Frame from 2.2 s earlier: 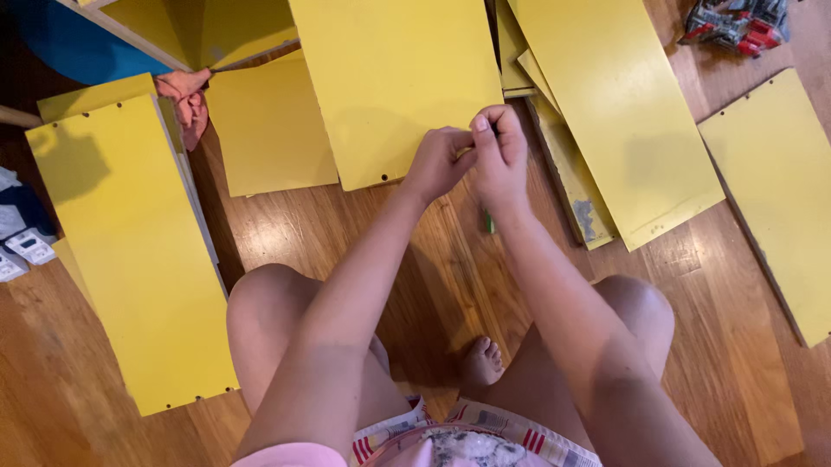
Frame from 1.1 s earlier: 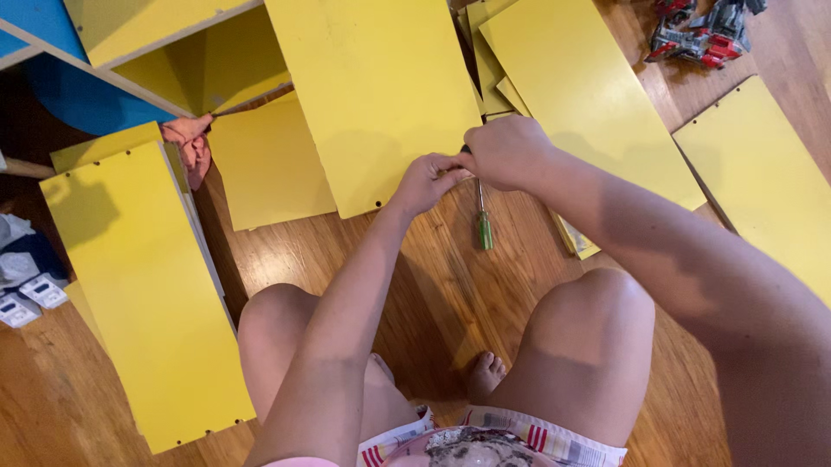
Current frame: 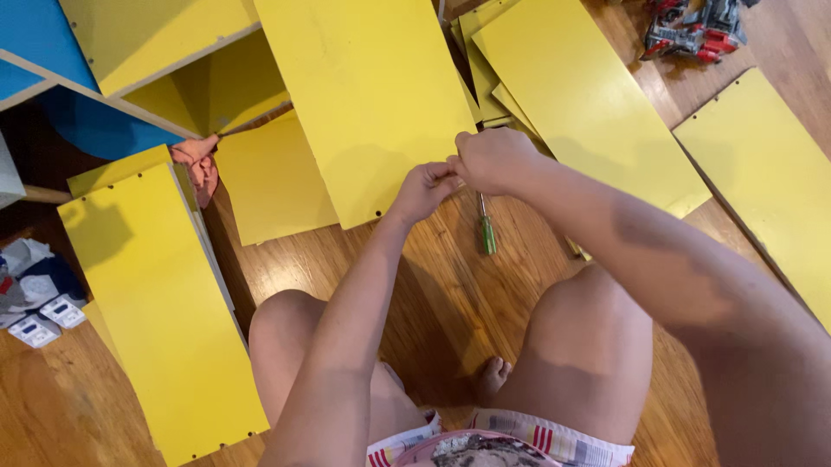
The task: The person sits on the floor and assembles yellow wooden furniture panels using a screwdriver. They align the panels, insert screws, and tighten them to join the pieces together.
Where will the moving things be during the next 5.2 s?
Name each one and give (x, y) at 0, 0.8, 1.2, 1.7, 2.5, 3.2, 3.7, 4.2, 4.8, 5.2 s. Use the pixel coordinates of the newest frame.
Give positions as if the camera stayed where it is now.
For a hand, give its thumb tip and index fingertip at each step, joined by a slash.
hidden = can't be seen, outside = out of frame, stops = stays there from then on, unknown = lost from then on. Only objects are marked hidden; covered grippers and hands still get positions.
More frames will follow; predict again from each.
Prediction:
L-shaped yellow panel assembly: (366, 93) (363, 82) (353, 70) (356, 68) (362, 80) (362, 96) (362, 108) (373, 116) stops
left hand: (461, 180)/(466, 172) (461, 179)/(467, 169) (462, 180)/(467, 169) (463, 180)/(467, 173) (459, 175)/(467, 170) (465, 189)/(467, 180) (461, 189)/(467, 183) (468, 203)/(472, 195) (456, 200)/(461, 192) (458, 201)/(460, 192)
right hand: (453, 160)/(474, 152) (451, 159)/(484, 166) (457, 181)/(470, 155) (453, 167)/(469, 152) (460, 163)/(467, 149) (472, 133)/(470, 172) (449, 148)/(445, 157) (467, 154)/(469, 187) (457, 137)/(452, 171) (461, 148)/(453, 166)

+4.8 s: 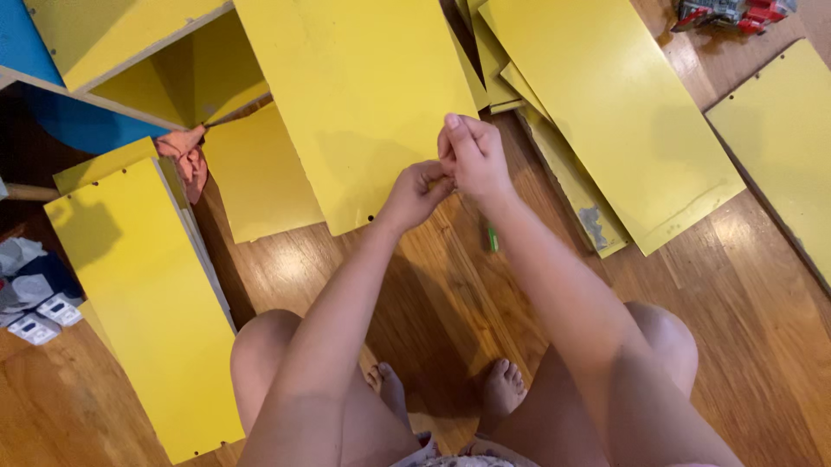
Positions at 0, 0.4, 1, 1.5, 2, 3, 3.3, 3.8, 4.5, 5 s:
green-handled screwdriver: (491, 236) (491, 236) (491, 236) (491, 236) (491, 236) (541, 205) (524, 218) (514, 217) (549, 254) (556, 215)
small black-handled screwdriver: hidden hidden hidden (471, 172) (507, 177) (575, 187) stops
L-shaped yellow panel assembly: (357, 96) (357, 98) (353, 98) (351, 94) (371, 90) (382, 92) (382, 96) (380, 95) (380, 63) (386, 69)
left hand: (452, 185)/(458, 176) (454, 185)/(456, 176) (457, 186)/(460, 180) (466, 188)/(467, 163) (444, 193)/(464, 147) (464, 187)/(462, 137) (464, 193)/(467, 151) (463, 190)/(466, 154) (502, 177)/(512, 166) (509, 165)/(507, 170)
right hand: (451, 118)/(446, 155) (455, 131)/(447, 151) (447, 112)/(442, 147) (488, 156)/(501, 157) (509, 197)/(504, 188) (563, 205)/(550, 190) (567, 210)/(527, 196) (546, 213)/(520, 196) (513, 214)/(517, 213) (547, 138)/(542, 165)

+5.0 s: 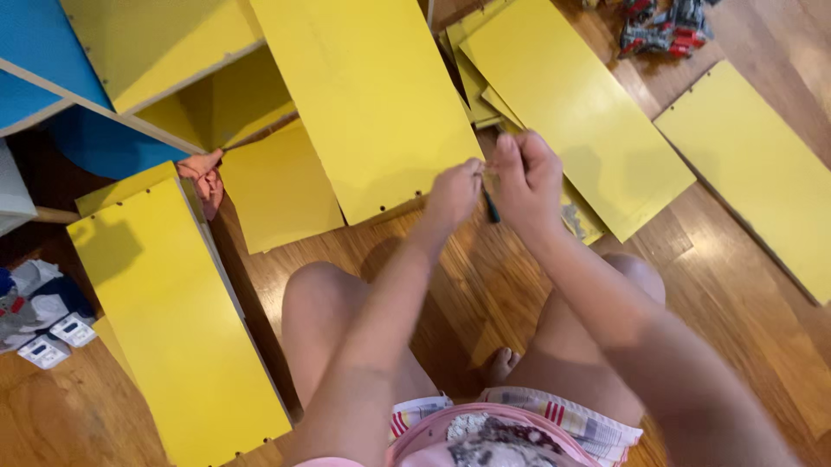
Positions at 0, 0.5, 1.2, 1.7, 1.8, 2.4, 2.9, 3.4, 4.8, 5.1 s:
green-handled screwdriver: (491, 171) (475, 155) (469, 151) (464, 162) (458, 164) (471, 151) (466, 151) (458, 177) (468, 99) (532, 154)
L-shaped yellow panel assembly: (366, 93) (354, 82) (355, 85) (353, 96) (354, 98) (358, 104) (351, 106) (354, 117) outside (408, 26)
left hand: (481, 173)/(480, 178) (460, 167)/(461, 158) (456, 169)/(456, 164) (454, 178)/(455, 174) (455, 174)/(456, 169) (460, 176)/(457, 174) (453, 184)/(456, 174) (444, 203)/(450, 159) (314, 181)/(322, 182) (353, 206)/(363, 207)
right hand: (503, 136)/(503, 162) (472, 104)/(476, 137) (474, 103)/(472, 131) (456, 109)/(465, 151) (439, 106)/(458, 143) (498, 91)/(488, 119) (491, 99)/(480, 114) (485, 132)/(486, 161) (439, 92)/(466, 98) (506, 148)/(524, 159)

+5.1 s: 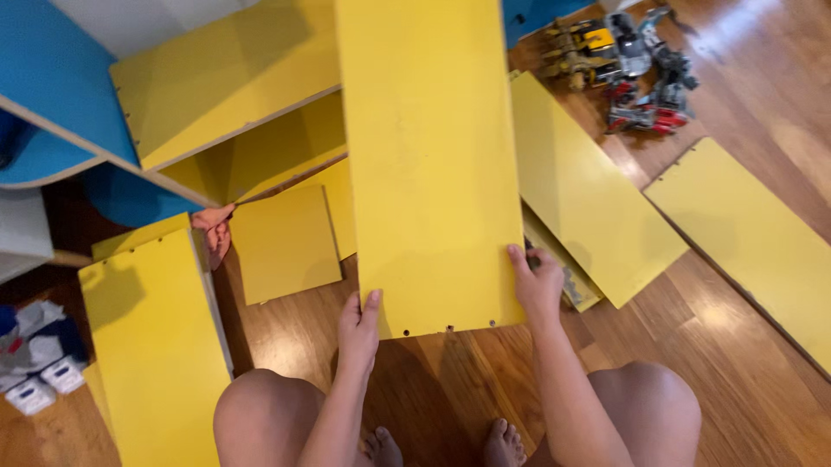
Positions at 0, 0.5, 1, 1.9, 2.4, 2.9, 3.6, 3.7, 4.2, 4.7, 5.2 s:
green-handled screwdriver: (534, 257) (602, 328) (571, 320) (568, 282) (575, 240) (458, 187) (331, 147) (329, 163) (386, 229) (400, 229) (371, 190)
L-shaped yellow panel assembly: (431, 149) (576, 187) (544, 191) (530, 201) (508, 178) stops
pair of overlapping thin yellow boards: (301, 236) (301, 236) (301, 236) (301, 236) (301, 236) (301, 236) (301, 236) (301, 236) (301, 236) (287, 166) (211, 123)
left hand: (373, 291)/(381, 292) (473, 243)/(463, 247) (464, 220)/(460, 231) (441, 225)/(438, 222) (426, 226)/(420, 220) (472, 257)/(470, 234) (219, 191)/(198, 165) (229, 246)/(219, 241) (283, 290)/(270, 296) (281, 289)/(284, 299) (231, 279)/(237, 287)
right hand: (511, 249)/(527, 259) (601, 279)/(602, 297) (576, 257)/(576, 277) (559, 268)/(559, 282) (555, 233)/(558, 234) (447, 155)/(441, 162) (316, 200)/(333, 224) (319, 206)/(339, 228) (373, 261)/(378, 262) (378, 260)/(382, 255) (355, 237)/(356, 229)

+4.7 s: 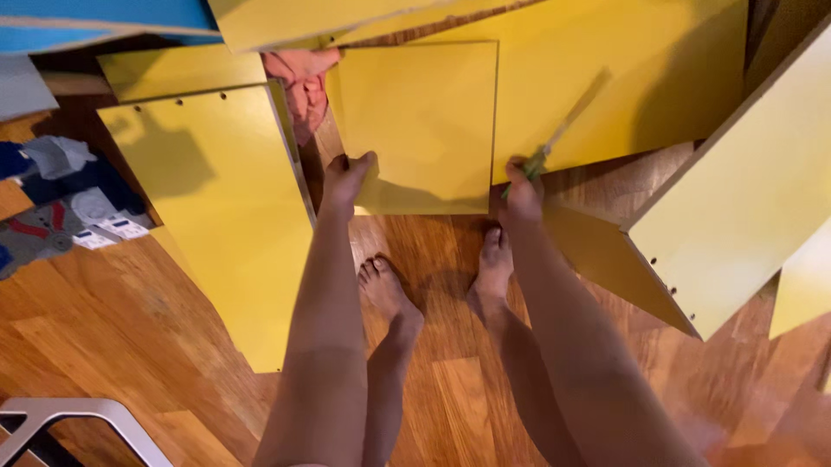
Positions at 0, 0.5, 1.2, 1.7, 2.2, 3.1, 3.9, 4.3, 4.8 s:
green-handled screwdriver: (558, 134) (579, 102) (513, 251) (505, 437) outside outside outside outside outside
pair of overlapping thin yellow boards: (519, 104) (491, 106) (334, 279) (328, 435) outside outside outside outside outside
left hand: (370, 155)/(365, 155) (339, 189)/(333, 177) (254, 451)/(252, 425) outside outside outside outside outside outside
right hand: (509, 165)/(514, 156) (518, 171)/(523, 156) (474, 313)/(476, 297) (462, 456)/(455, 421) outside outside outside outside outside

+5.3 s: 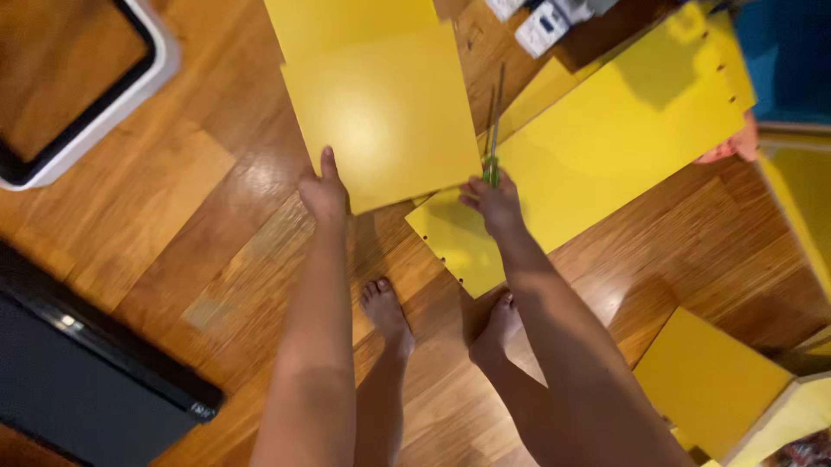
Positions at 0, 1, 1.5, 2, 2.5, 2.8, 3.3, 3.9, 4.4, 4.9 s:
green-handled screwdriver: (495, 143) (533, 249) outside outside outside outside outside outside outside outside
pair of overlapping thin yellow boards: (366, 71) (380, 135) outside outside outside outside outside outside outside outside
left hand: (330, 149)/(332, 160) (339, 342)/(338, 336) outside outside outside outside outside outside outside outside
right hand: (475, 179)/(481, 168) (512, 297)/(511, 280) outside outside outside outside outside outside outside outside

